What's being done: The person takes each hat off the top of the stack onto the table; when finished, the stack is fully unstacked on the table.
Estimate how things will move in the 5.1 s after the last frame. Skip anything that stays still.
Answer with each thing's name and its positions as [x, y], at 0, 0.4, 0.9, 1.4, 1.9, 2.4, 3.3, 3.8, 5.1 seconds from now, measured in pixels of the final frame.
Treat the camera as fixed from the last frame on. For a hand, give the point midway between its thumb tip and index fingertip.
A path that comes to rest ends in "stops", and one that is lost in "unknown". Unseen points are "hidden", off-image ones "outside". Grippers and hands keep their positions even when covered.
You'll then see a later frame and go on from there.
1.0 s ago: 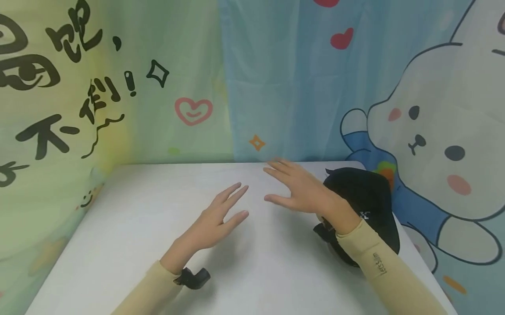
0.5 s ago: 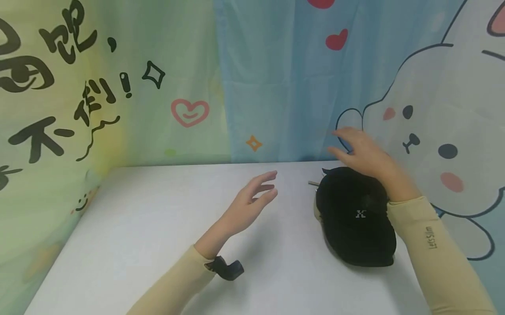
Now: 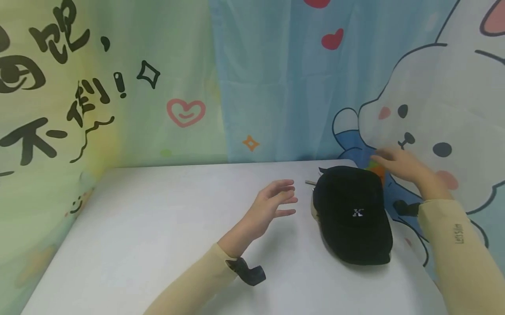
black cap with white X logo: [351, 210] [351, 210] [351, 210] [353, 210] [353, 210] [354, 209] [354, 208] [353, 205] [340, 191]
left hand: [298, 186] [309, 199] [327, 221] [330, 227] [328, 226] [328, 224] [328, 222] [326, 220] [308, 205]
right hand: [375, 154] [373, 168] [371, 174] [370, 176] [371, 176] [371, 176] [373, 173] [373, 170] [361, 155]

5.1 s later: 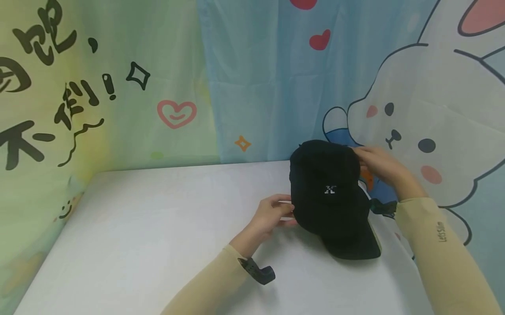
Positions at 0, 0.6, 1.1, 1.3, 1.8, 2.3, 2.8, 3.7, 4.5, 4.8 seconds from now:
black cap with white X logo: [328, 187] [310, 183] [287, 184] [278, 184] [257, 185] [240, 185] [217, 188] [189, 200] [174, 213] [171, 216]
left hand: [299, 202] [281, 196] [260, 197] [252, 198] [231, 198] [214, 200] [192, 203] [164, 215] [148, 226] [146, 229]
right hand: [350, 153] [333, 146] [310, 150] [302, 151] [284, 152] [266, 153] [247, 157] [220, 165] [205, 176] [204, 180]

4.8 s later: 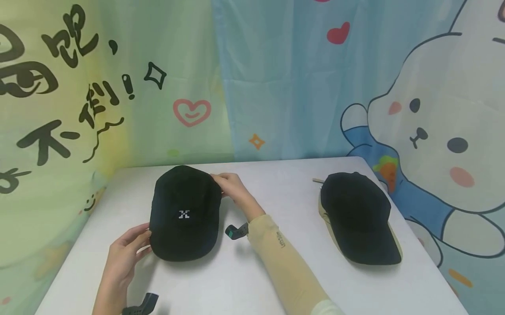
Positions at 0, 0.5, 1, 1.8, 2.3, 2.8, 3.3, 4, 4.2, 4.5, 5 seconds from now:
black cap with white X logo: [185, 213] [182, 218] [181, 222] [180, 226] [179, 227] [179, 228] stops
left hand: [161, 224] [159, 230] [158, 235] [157, 239] [158, 239] [157, 240] [156, 241] [155, 240] [155, 236] [153, 224] [165, 198]
right hand: [217, 178] [215, 184] [213, 190] [211, 195] [211, 196] [211, 196] [210, 196] [210, 194] [212, 193] [215, 186] [223, 170]

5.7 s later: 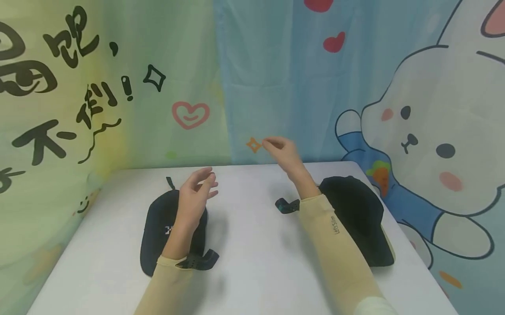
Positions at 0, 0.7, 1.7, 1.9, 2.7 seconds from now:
left hand: [220, 172] [261, 170] [302, 196] [309, 202] [336, 226]
right hand: [269, 142] [313, 136] [362, 168] [364, 172] [369, 188]

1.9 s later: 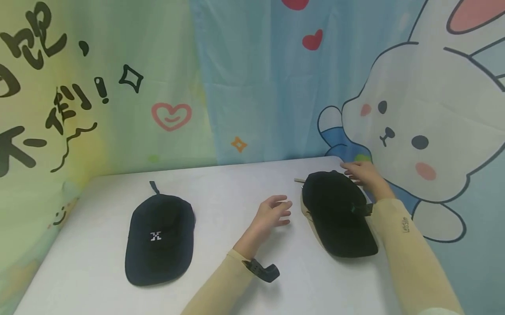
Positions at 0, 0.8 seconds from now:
left hand: [295, 198] [323, 220]
right hand: [347, 166] [352, 181]

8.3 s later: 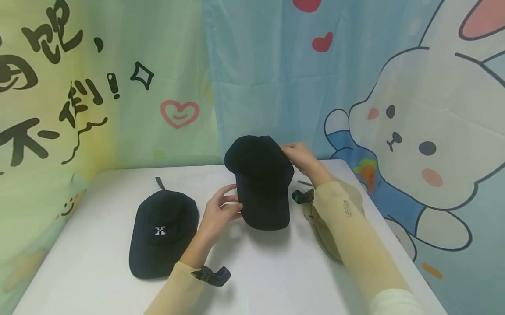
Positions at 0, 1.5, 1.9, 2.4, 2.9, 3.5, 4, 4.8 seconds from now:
plain black cap: [261, 179] [231, 202] [231, 206] [231, 207] [230, 209] stops
left hand: [246, 194] [216, 216] [216, 219] [215, 220] [216, 221] stops
right hand: [282, 149] [254, 174] [254, 178] [252, 180] stops

